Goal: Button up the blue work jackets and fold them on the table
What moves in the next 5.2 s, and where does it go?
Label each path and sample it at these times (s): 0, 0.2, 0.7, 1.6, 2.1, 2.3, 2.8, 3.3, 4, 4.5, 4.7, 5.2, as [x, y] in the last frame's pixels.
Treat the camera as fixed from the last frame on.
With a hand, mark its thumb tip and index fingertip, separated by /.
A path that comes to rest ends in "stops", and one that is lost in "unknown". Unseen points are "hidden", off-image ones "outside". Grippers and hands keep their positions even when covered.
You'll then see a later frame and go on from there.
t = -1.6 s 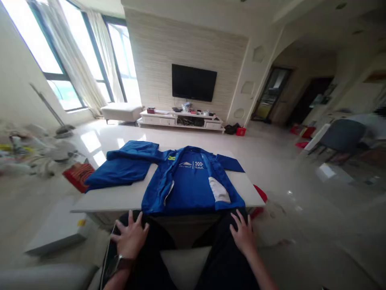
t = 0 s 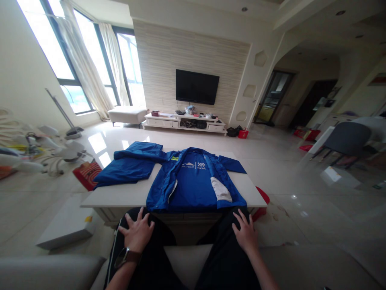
left hand: [151, 221]/[149, 214] [151, 222]/[149, 214] [151, 222]/[149, 214] [161, 203]/[158, 201] [160, 208]/[161, 203] stops

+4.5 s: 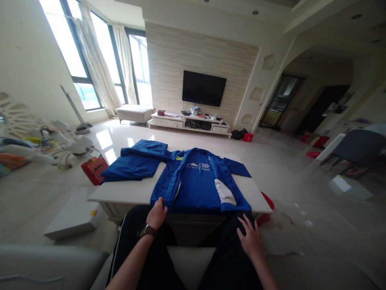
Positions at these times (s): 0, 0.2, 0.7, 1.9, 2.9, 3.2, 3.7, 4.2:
left hand: [164, 206]/[164, 203] [164, 206]/[164, 203] [164, 206]/[164, 202] [169, 211]/[173, 204] [170, 216]/[173, 206] [170, 218]/[175, 204] [171, 217]/[174, 205] [173, 219]/[175, 206]

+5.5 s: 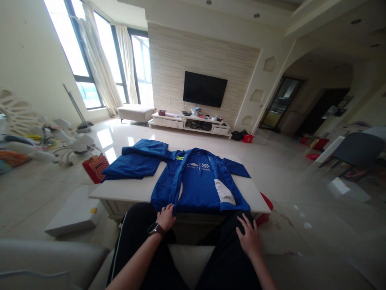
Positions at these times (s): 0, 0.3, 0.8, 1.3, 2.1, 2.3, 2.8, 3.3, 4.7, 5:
blue work jacket with yellow reflective stripes: [198, 179] [198, 179] [198, 177] [199, 176] [201, 171] [200, 170] [202, 171] [198, 171] stops
left hand: [173, 218]/[175, 205] [173, 217]/[175, 205] [173, 213]/[173, 200] [173, 203]/[174, 194] [169, 192]/[165, 193] [173, 179]/[169, 180] [185, 201]/[186, 192] [179, 204]/[177, 193] [178, 206]/[177, 193] unknown
right hand: [239, 227]/[237, 217] [239, 227]/[237, 217] [236, 224]/[235, 215] [221, 206]/[219, 197] [236, 191]/[237, 193] [237, 190]/[238, 191] [237, 189]/[237, 190] [225, 178]/[223, 178] [202, 186]/[201, 188] [206, 183]/[204, 181]

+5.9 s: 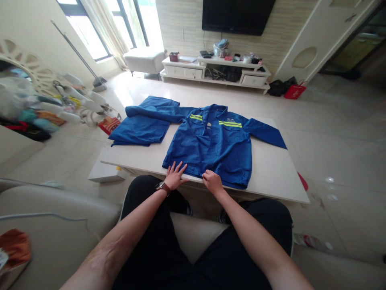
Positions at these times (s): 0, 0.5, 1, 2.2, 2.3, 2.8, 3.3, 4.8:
blue work jacket with yellow reflective stripes: [209, 143] [209, 144] [209, 144] [209, 143] [210, 143] [209, 145] [209, 155] [209, 152]
right hand: [204, 176]/[204, 180] [203, 176]/[203, 179] [203, 177]/[202, 177] [204, 178]/[202, 178] [204, 178]/[202, 178] [208, 177]/[211, 166] [211, 196]/[208, 195] [212, 125]/[208, 123]

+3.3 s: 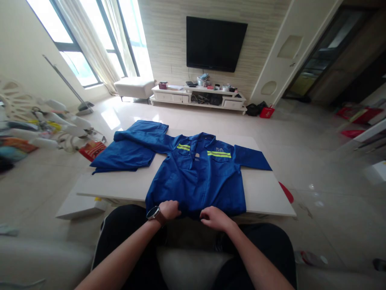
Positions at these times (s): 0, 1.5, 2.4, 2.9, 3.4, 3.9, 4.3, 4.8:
left hand: [181, 211]/[178, 208] [205, 176]/[207, 174] [203, 176]/[207, 178] [200, 172]/[201, 172] [200, 172]/[203, 172] [204, 173]/[206, 172] [201, 175]/[202, 177] [206, 171]/[209, 173]
right hand: [203, 221]/[200, 220] [199, 146]/[196, 144] [218, 150]/[219, 149] [203, 141]/[203, 142] [199, 148]/[201, 148] [197, 148]/[201, 147] [194, 150]/[199, 150] [198, 160]/[201, 157]

